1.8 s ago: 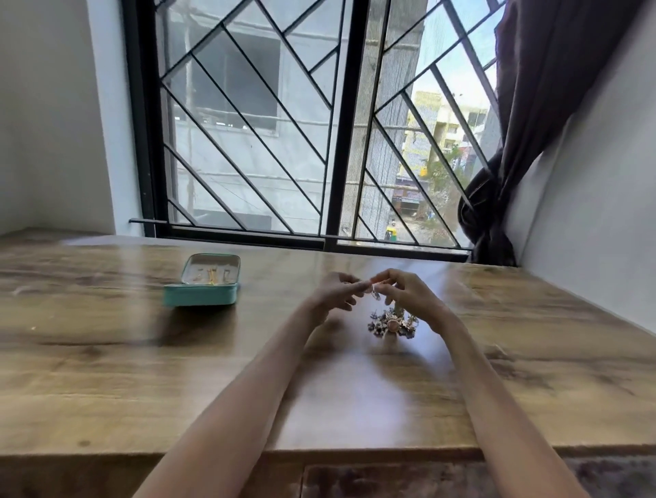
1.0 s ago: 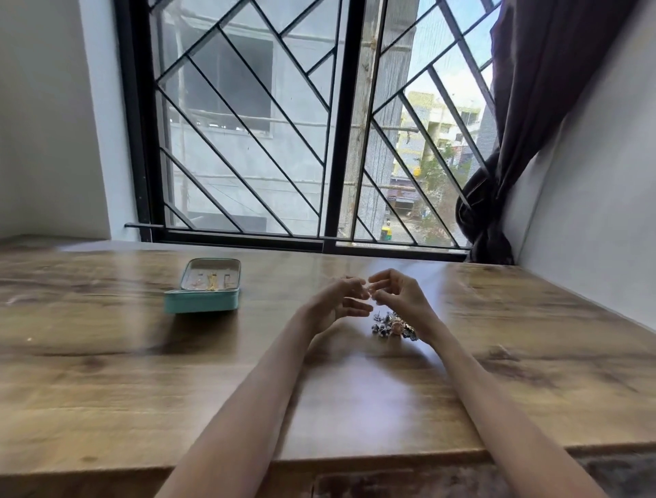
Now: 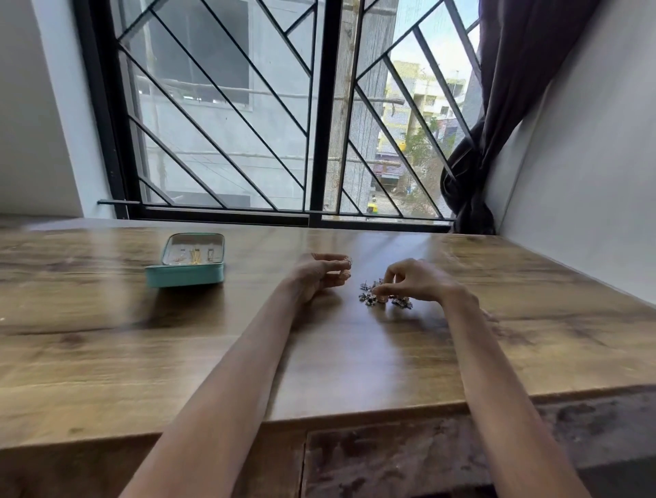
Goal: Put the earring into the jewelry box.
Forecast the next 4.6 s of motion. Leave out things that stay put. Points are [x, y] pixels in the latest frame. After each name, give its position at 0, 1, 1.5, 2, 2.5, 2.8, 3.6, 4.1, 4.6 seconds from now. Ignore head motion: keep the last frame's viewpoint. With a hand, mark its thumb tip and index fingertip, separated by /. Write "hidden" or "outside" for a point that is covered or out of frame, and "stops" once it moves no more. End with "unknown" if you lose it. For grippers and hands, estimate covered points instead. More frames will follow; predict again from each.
teal jewelry box: [188, 263] [188, 263] [188, 263] [188, 263] [188, 263] [188, 263] [188, 263] [188, 263] [191, 279]
small rose-gold earring: [346, 264] [306, 233] [302, 236] [304, 239] [303, 233] [304, 232] [246, 207] [164, 237] [174, 258]
small rose-gold earring: [380, 297] [320, 225] [307, 235] [308, 238] [309, 233] [309, 232] [253, 217] [200, 237] [195, 254]
left hand: [349, 268]/[350, 263] [311, 241]/[311, 235] [306, 241]/[305, 236] [307, 243]/[307, 236] [307, 238]/[305, 232] [305, 233]/[304, 228] [245, 204]/[242, 196] [168, 236]/[168, 229] [175, 256]/[172, 247]
right hand: [373, 293]/[387, 292] [331, 227]/[319, 221] [309, 242]/[306, 231] [309, 236]/[309, 230] [308, 235]/[304, 230] [310, 233]/[308, 222] [253, 217]/[252, 200] [205, 242]/[201, 226] [202, 254]/[195, 238]

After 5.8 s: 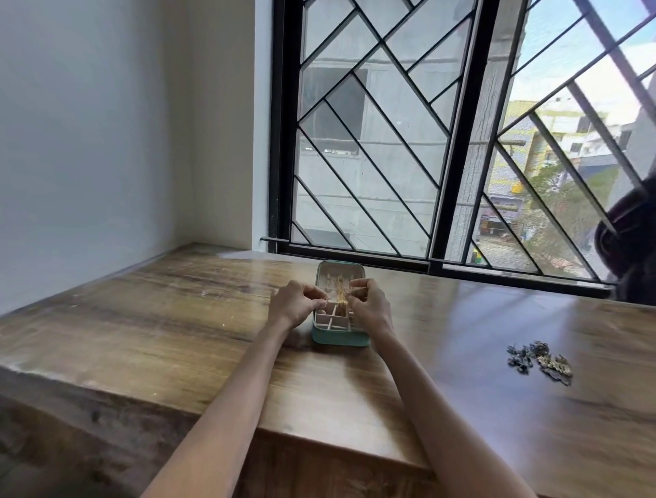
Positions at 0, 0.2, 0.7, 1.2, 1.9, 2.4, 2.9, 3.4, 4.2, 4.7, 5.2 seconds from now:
teal jewelry box: [339, 311] [340, 313] [340, 317] [341, 317] [337, 312] [343, 308] [347, 303] stops
small rose-gold earring: [345, 301] [344, 300] [327, 304] [327, 305] [330, 307] hidden hidden hidden hidden hidden hidden
left hand: [328, 303]/[326, 298] [327, 306]/[322, 296] [320, 308]/[318, 303] [322, 309]/[321, 302] [318, 295]/[325, 289] [342, 305]/[348, 298] [355, 309]/[358, 300] [383, 306]/[384, 292] [519, 337]/[523, 324] [513, 333]/[515, 324] [523, 330]/[517, 322]
right hand: [351, 299]/[351, 286] [350, 297]/[351, 285] [334, 300]/[334, 288] [333, 300]/[325, 296] [343, 301]/[336, 296] [359, 305]/[357, 301] [372, 311]/[369, 304] [395, 311]/[388, 304] [546, 347]/[534, 338] [531, 340]/[530, 338] [522, 322]/[518, 322]

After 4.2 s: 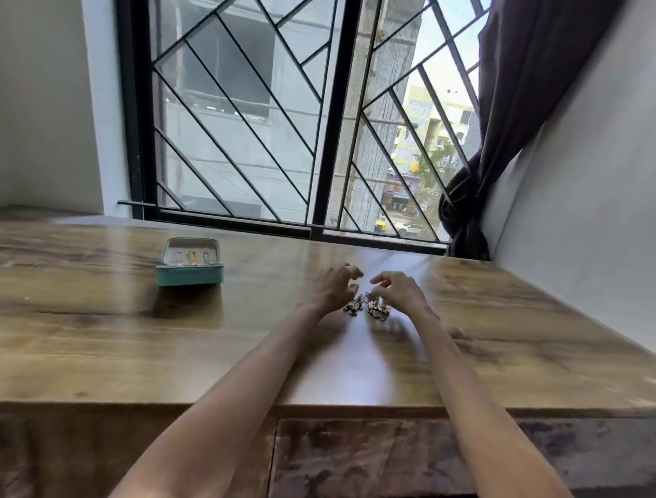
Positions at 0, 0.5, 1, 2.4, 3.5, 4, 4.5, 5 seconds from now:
dark silver earring: hidden [358, 288] [357, 284] [346, 297] [344, 291] [339, 294] [339, 292] [321, 268]
dark silver earring: hidden hidden [353, 298] [353, 298] [353, 298] [353, 298] [353, 299] [335, 269]
left hand: [354, 286]/[360, 275] [351, 284]/[355, 276] [357, 280]/[355, 274] [346, 285]/[346, 288] [343, 277]/[344, 281] [344, 279]/[343, 281] [339, 277]/[338, 280] [313, 259]/[315, 261]
right hand: [376, 293]/[371, 286] [365, 288]/[366, 287] [358, 274]/[356, 274] [373, 298]/[373, 299] [361, 272]/[353, 279] [353, 275]/[348, 281] [354, 292]/[357, 297] [340, 269]/[330, 260]

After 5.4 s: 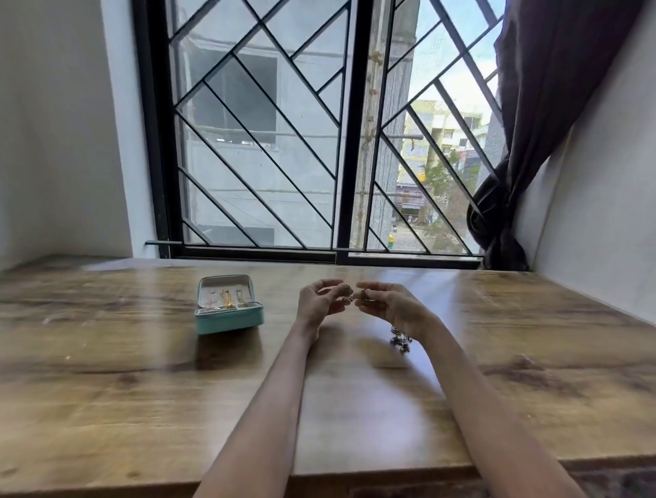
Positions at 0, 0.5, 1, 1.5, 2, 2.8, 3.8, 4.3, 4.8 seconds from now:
dark silver earring: [348, 297] [350, 298] [273, 277] [239, 306] [225, 324] hidden [236, 332] stops
dark silver earring: [362, 296] [356, 296] [277, 281] [243, 310] [230, 325] hidden [242, 331] stops
left hand: [345, 288]/[344, 285] [352, 288]/[353, 286] [270, 262]/[273, 260] [201, 316]/[202, 314] [208, 333]/[215, 312] [208, 334]/[217, 311] [335, 310]/[339, 296] [375, 328]/[380, 316] [394, 342]/[395, 336]
right hand: [365, 294]/[354, 290] [357, 284]/[350, 282] [278, 276]/[275, 267] [247, 304]/[244, 294] [237, 320]/[231, 316] [241, 325]/[238, 321] [346, 312]/[340, 306] [400, 330]/[400, 328] [404, 328]/[399, 326]

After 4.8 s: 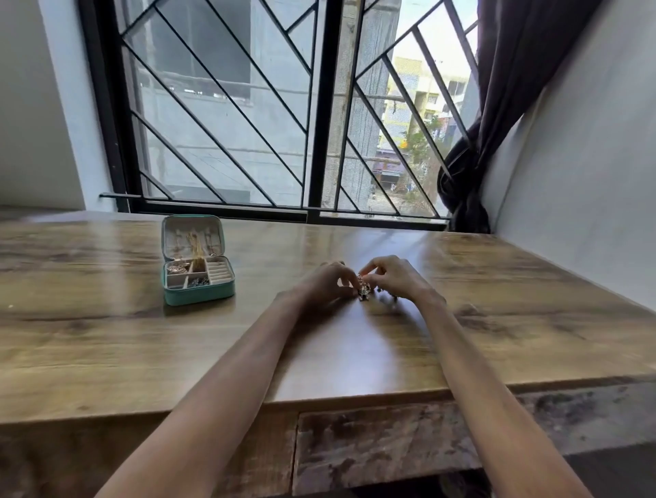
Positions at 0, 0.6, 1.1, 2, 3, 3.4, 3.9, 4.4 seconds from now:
dangling drop earring: [363, 291] [346, 292] [337, 285] [322, 269] [344, 275] [333, 276] [331, 277] [325, 276]
left hand: [354, 293]/[356, 288] [346, 292]/[345, 286] [339, 269]/[337, 270] [330, 247]/[335, 250] [346, 257]/[347, 254] [342, 259]/[343, 255] [342, 261]/[341, 258] [337, 260]/[337, 256]
right hand: [364, 280]/[360, 279] [348, 297]/[349, 292] [366, 297]/[358, 296] [333, 248]/[334, 249] [384, 271]/[383, 266] [356, 289]/[355, 284] [351, 287]/[352, 284] [347, 273]/[351, 266]

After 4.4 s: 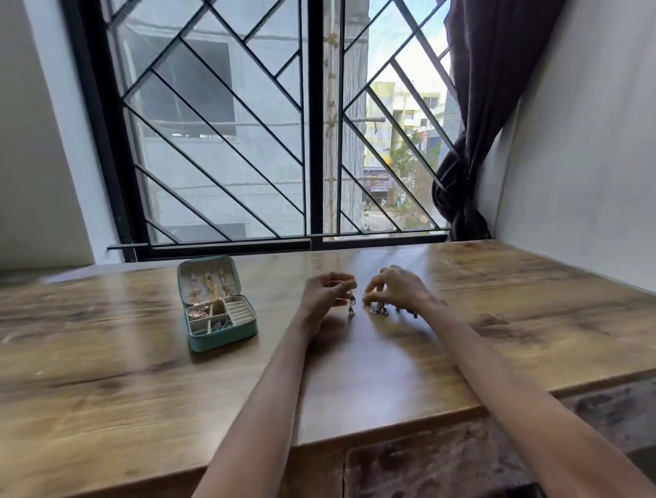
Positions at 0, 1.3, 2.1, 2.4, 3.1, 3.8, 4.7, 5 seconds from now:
dangling drop earring: [351, 304] [324, 288] [321, 282] [321, 284] [300, 277] [218, 292] [212, 306] [206, 303]
dangling drop earring: [378, 306] [341, 279] [328, 275] [332, 282] [309, 277] [238, 281] [217, 282] [212, 299]
left hand: [354, 285]/[354, 281] [328, 269]/[329, 264] [324, 265]/[326, 261] [326, 267]/[327, 261] [298, 263]/[300, 256] [216, 283]/[212, 278] [209, 291]/[208, 293] [204, 284]/[208, 293]
right hand: [363, 296]/[365, 289] [340, 255]/[337, 259] [331, 256]/[323, 253] [327, 260]/[320, 258] [303, 258]/[299, 251] [238, 263]/[233, 259] [222, 266]/[217, 262] [215, 285]/[214, 282]

